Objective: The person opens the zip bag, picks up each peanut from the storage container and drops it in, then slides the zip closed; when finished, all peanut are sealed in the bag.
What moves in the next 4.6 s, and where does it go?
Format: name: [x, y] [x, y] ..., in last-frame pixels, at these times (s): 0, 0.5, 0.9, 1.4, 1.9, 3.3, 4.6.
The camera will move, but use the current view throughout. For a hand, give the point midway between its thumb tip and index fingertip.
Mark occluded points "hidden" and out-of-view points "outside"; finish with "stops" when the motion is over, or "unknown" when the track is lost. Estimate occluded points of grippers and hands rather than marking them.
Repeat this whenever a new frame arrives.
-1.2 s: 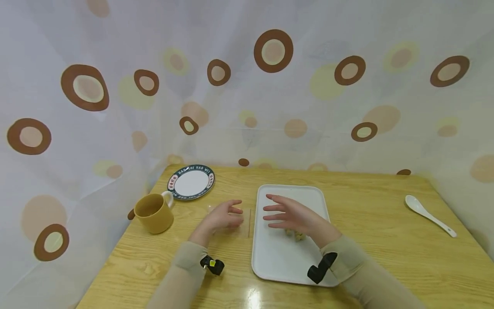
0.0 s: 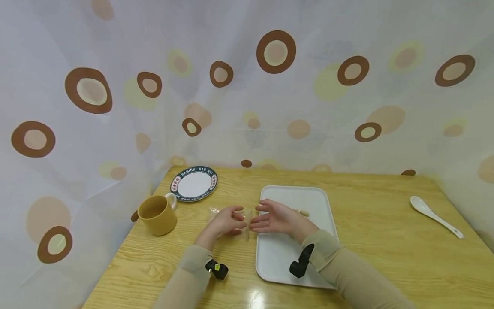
clear plastic zip bag: [232, 223] [233, 223] [232, 223] [235, 222] [237, 222] [241, 223] [245, 223]
left hand: [251, 214] [253, 216] [253, 211] [257, 209] [258, 210] [262, 206] [268, 206]
right hand: [264, 203] [261, 208] [257, 211] [256, 210] [259, 212] [262, 208] [266, 204]

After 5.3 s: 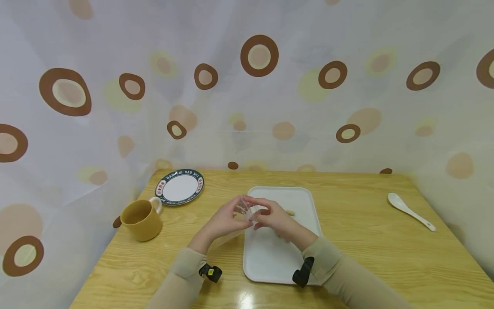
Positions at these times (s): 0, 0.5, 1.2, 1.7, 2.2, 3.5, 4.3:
right hand: [254, 205] [254, 208] [284, 193] [297, 192] [297, 198] [294, 209] [299, 205]

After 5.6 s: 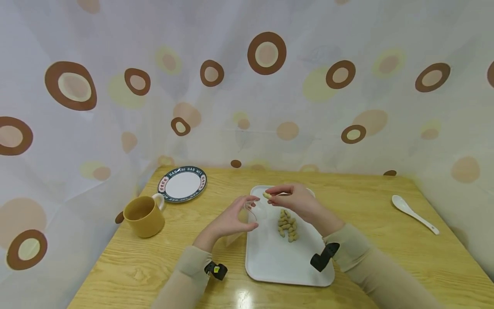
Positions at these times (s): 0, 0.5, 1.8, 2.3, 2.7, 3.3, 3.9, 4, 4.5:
peanut in shell: [267, 196] [259, 202] hidden hidden hidden hidden hidden hidden hidden
peanut in shell: [292, 221] [292, 221] [292, 221] [292, 221] [292, 221] [292, 220] [292, 220] [292, 220] [287, 207]
right hand: [274, 193] [267, 199] [292, 196] [296, 203] [297, 212] [298, 216] [298, 218] [298, 218] [293, 205]

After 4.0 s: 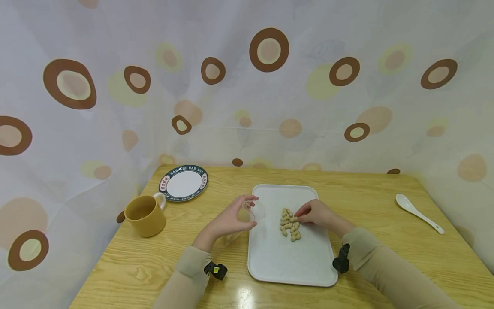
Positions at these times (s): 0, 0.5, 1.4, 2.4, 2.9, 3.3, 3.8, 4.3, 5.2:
peanut in shell: [294, 219] [289, 206] [259, 202] hidden hidden hidden hidden hidden hidden
peanut in shell: [289, 211] [289, 211] [289, 211] [289, 211] [289, 211] [289, 211] [289, 211] [290, 211] [287, 198]
right hand: [300, 217] [295, 205] [268, 201] [290, 197] [296, 200] [296, 204] [295, 209] [294, 210] [292, 196]

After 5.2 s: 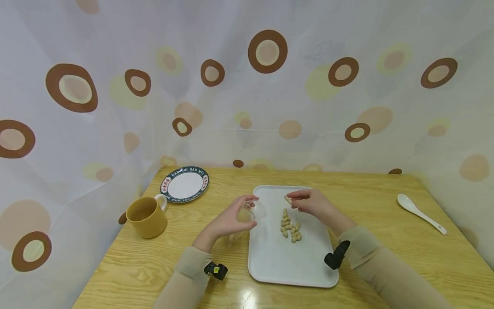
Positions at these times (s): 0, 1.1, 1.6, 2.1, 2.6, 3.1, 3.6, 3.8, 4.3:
peanut in shell: [288, 199] [257, 212] hidden hidden hidden hidden hidden hidden hidden
right hand: [292, 197] [267, 201] [278, 197] [291, 198] [295, 202] [294, 205] [291, 207] [290, 209] [290, 211]

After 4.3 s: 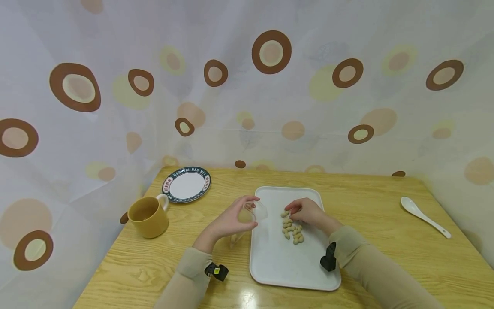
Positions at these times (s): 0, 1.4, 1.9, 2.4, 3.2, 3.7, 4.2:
peanut in shell: [285, 214] [279, 198] [269, 196] [260, 215] hidden hidden hidden
right hand: [292, 212] [287, 197] [278, 195] [271, 200] [290, 204] [298, 210] [301, 219]

